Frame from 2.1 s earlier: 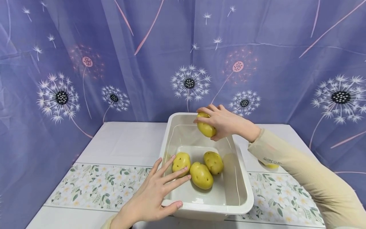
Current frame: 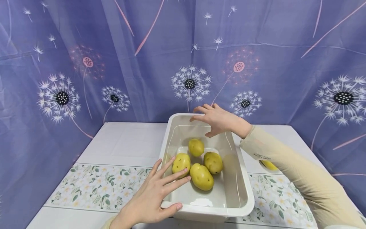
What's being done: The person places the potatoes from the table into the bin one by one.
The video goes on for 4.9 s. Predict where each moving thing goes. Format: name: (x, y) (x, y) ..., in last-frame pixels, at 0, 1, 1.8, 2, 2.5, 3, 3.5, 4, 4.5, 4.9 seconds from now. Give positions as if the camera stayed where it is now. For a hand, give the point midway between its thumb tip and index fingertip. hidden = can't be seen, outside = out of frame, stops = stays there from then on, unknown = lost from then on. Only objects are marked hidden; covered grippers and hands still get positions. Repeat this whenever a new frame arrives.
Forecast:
right hand: (201, 130) (210, 132) (219, 136) (221, 136) (227, 137) (233, 137) (239, 138) (245, 141) (251, 145) (257, 147)

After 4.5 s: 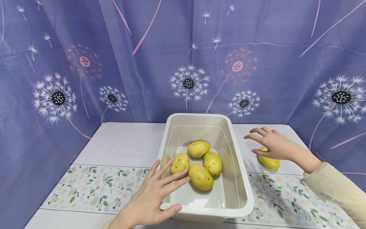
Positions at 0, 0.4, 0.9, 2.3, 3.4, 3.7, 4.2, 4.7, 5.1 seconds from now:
right hand: (250, 145) (256, 147) (261, 149) (261, 154) (261, 160) stops

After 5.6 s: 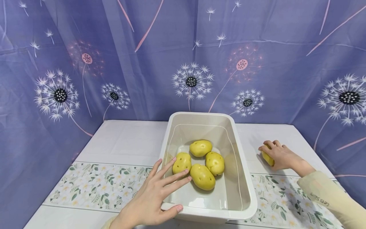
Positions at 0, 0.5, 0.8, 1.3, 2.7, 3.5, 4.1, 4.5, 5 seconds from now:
yellow potato: (268, 156) (269, 155) (270, 153) (267, 150) (260, 142) (256, 138) (250, 137) (246, 137) (240, 133)
right hand: (267, 158) (269, 156) (269, 155) (267, 152) (259, 145) (254, 141) (248, 142) (244, 142) (239, 138)

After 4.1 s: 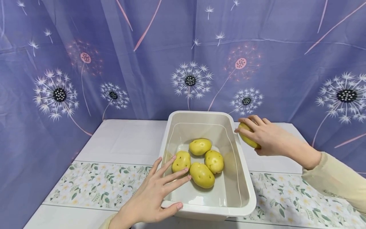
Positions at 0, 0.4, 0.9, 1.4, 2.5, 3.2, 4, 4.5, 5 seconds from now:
yellow potato: (249, 135) (245, 135) (239, 131) (231, 128) (226, 121) (222, 118) (214, 143) stops
right hand: (247, 140) (243, 140) (238, 136) (229, 133) (225, 125) (222, 123) (218, 124) (219, 126) (221, 127)

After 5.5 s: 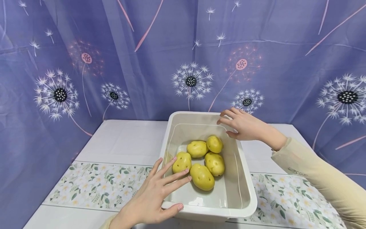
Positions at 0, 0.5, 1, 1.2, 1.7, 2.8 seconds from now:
right hand: (224, 128) (227, 132) (232, 135) (234, 136) (239, 140) (248, 150)

